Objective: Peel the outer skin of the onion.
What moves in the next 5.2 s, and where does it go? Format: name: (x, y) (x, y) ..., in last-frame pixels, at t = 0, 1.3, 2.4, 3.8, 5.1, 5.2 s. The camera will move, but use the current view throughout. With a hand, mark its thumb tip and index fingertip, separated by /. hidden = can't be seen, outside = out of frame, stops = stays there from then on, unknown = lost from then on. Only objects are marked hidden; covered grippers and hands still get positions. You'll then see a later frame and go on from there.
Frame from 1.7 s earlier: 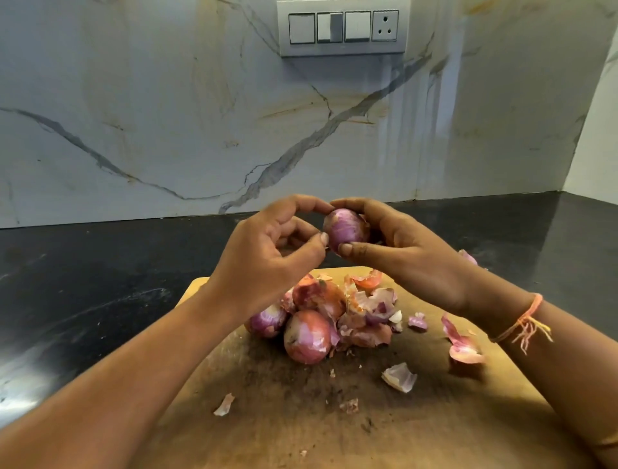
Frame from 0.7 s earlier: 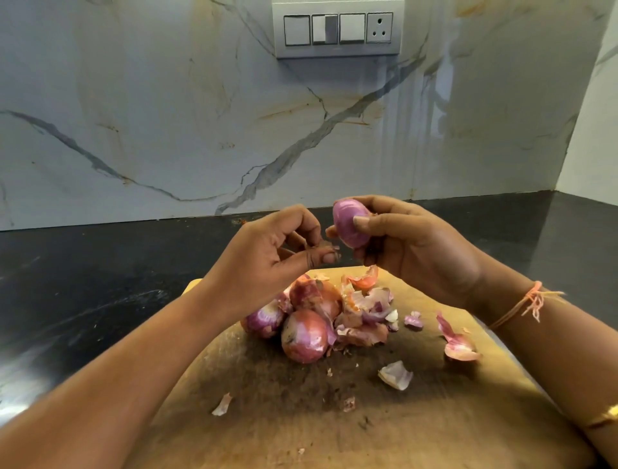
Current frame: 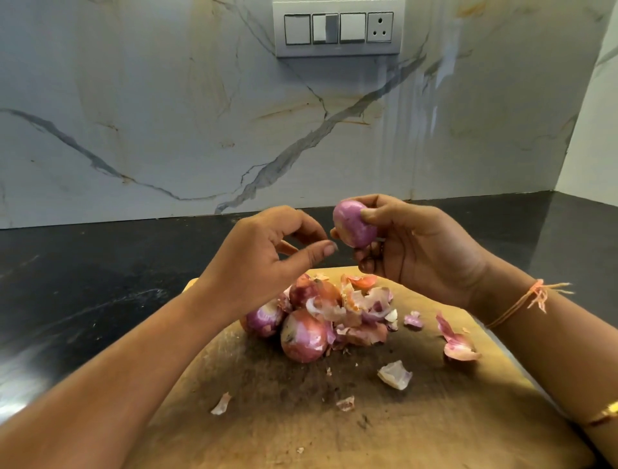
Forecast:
small purple onion: (354, 222) (344, 225) (348, 226) (359, 232) (356, 243) (357, 244)
left hand: (341, 247)/(332, 241) (331, 222)/(332, 207) (319, 217)/(324, 212) (317, 220)/(315, 221) (334, 236)/(334, 234) (334, 236)/(335, 233)
right hand: (359, 224)/(336, 213) (321, 246)/(318, 199) (338, 215)/(319, 226) (369, 213)/(326, 241) (359, 226)/(337, 246) (359, 223)/(339, 250)

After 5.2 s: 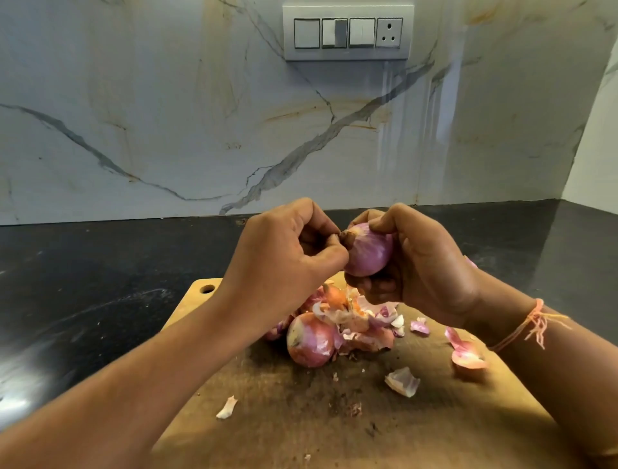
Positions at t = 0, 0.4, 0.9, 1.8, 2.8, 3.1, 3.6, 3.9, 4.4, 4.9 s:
small purple onion: (367, 249) (348, 228) (371, 236) (365, 237) (357, 231) (361, 237) (369, 237) (353, 244) (351, 243) (362, 234)
left hand: (344, 240)/(345, 237) (323, 225)/(322, 227) (343, 240)/(345, 233) (348, 238)/(345, 244) (331, 241)/(327, 271) (338, 245)/(331, 274) (349, 242)/(339, 266) (339, 250)/(330, 271) (320, 242)/(329, 258) (347, 241)/(344, 271)
right hand: (370, 228)/(348, 254) (320, 237)/(331, 206) (380, 225)/(354, 247) (371, 234)/(345, 230) (360, 199)/(329, 226) (357, 210)/(337, 240) (368, 215)/(348, 241) (350, 227)/(328, 234) (352, 224)/(330, 233) (372, 220)/(328, 223)

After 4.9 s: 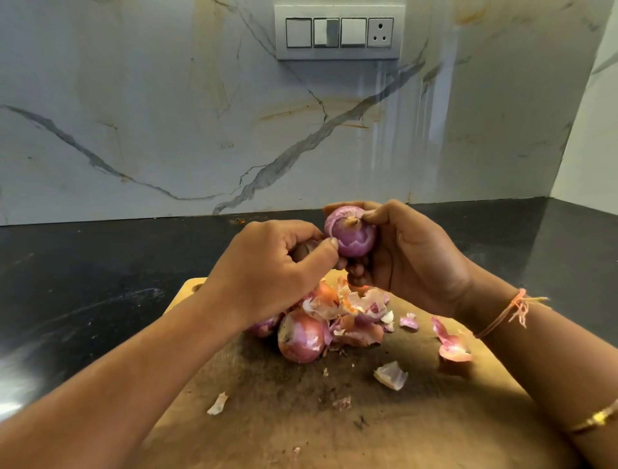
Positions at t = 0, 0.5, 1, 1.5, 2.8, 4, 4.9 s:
small purple onion: (351, 231) (339, 227) (332, 239) (347, 236) (337, 238) (359, 235) (337, 244)
left hand: (336, 238)/(333, 268) (332, 237)/(333, 237) (322, 239)/(323, 242) (310, 235)/(328, 246) (311, 235)/(318, 246) (333, 243)/(336, 262) (327, 246)/(331, 251)
right hand: (360, 218)/(318, 221) (338, 215)/(318, 224) (330, 226)/(318, 232) (355, 219)/(328, 230) (347, 229)/(316, 229) (366, 223)/(334, 240) (331, 255)/(323, 230)

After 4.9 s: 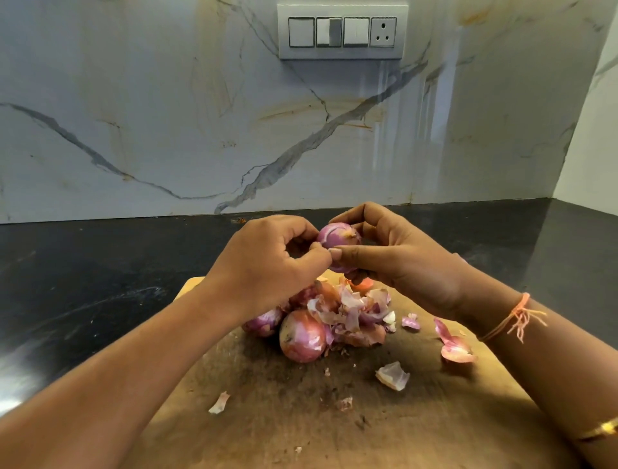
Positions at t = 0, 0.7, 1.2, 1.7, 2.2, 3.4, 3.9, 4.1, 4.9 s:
small purple onion: (339, 244) (342, 235) (345, 235) (341, 243) (338, 251) (341, 232) (334, 245) (339, 237) (339, 257)
left hand: (329, 246)/(333, 250) (315, 231)/(325, 244) (321, 240)/(325, 250) (331, 236)/(334, 257) (320, 253)/(319, 275) (323, 238)/(330, 254) (314, 240)/(316, 257) (315, 231)/(322, 249) (326, 243)/(322, 263)
right hand: (333, 255)/(325, 229) (343, 236)/(325, 221) (341, 233)/(322, 229) (331, 246)/(321, 229) (320, 268)/(312, 227) (342, 255)/(325, 209) (348, 262)/(318, 223) (351, 250)/(315, 221) (338, 270)/(313, 239)

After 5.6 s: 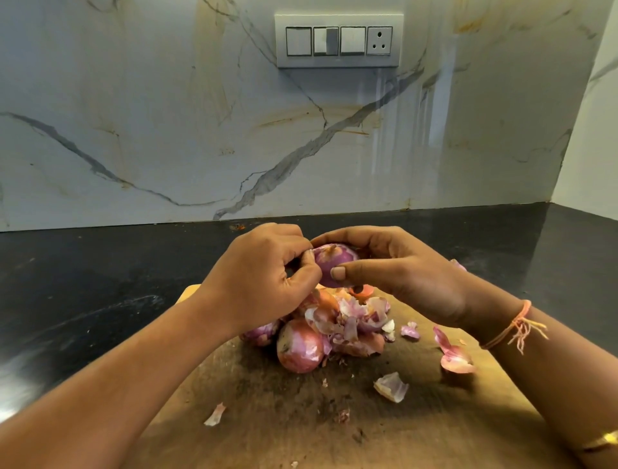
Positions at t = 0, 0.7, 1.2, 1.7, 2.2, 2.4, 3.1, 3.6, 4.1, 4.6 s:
small purple onion: (334, 264) (331, 243) (332, 249) (328, 259) (343, 230) (341, 238) (333, 261) (332, 260) (336, 243) (344, 241)
left hand: (315, 254)/(308, 281) (311, 236)/(308, 266) (319, 245)/(303, 275) (310, 255)/(292, 278) (324, 255)/(326, 274) (318, 240)/(320, 266) (321, 264)/(297, 282) (307, 245)/(286, 271) (299, 216)/(293, 266) (317, 243)/(321, 264)
right hand: (335, 274)/(308, 247) (334, 265)/(320, 221) (319, 270)/(305, 222) (319, 279)/(303, 231) (335, 251)/(330, 209) (335, 265)/(320, 218) (314, 279)/(300, 228) (313, 280)/(303, 231) (323, 269)/(320, 221) (336, 268)/(323, 223)

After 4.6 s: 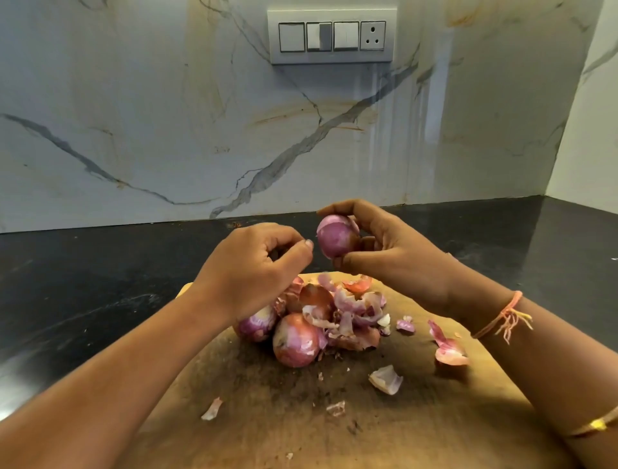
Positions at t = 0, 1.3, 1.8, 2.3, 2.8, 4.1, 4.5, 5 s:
small purple onion: (338, 236) (324, 252) (325, 237) (323, 247) (323, 244) (326, 256) (324, 249) (326, 229)
left hand: (310, 238)/(316, 259) (298, 236)/(285, 263) (297, 224)/(309, 256) (308, 244)/(288, 270) (301, 235)/(297, 263) (311, 252)/(302, 266) (299, 242)/(297, 256) (286, 217)/(299, 238)
right hand: (330, 263)/(316, 219) (313, 280)/(302, 229) (323, 268)/(309, 217) (315, 267)/(301, 223) (320, 269)/(306, 225) (315, 275)/(298, 227) (317, 269)/(298, 228) (336, 253)/(316, 209)

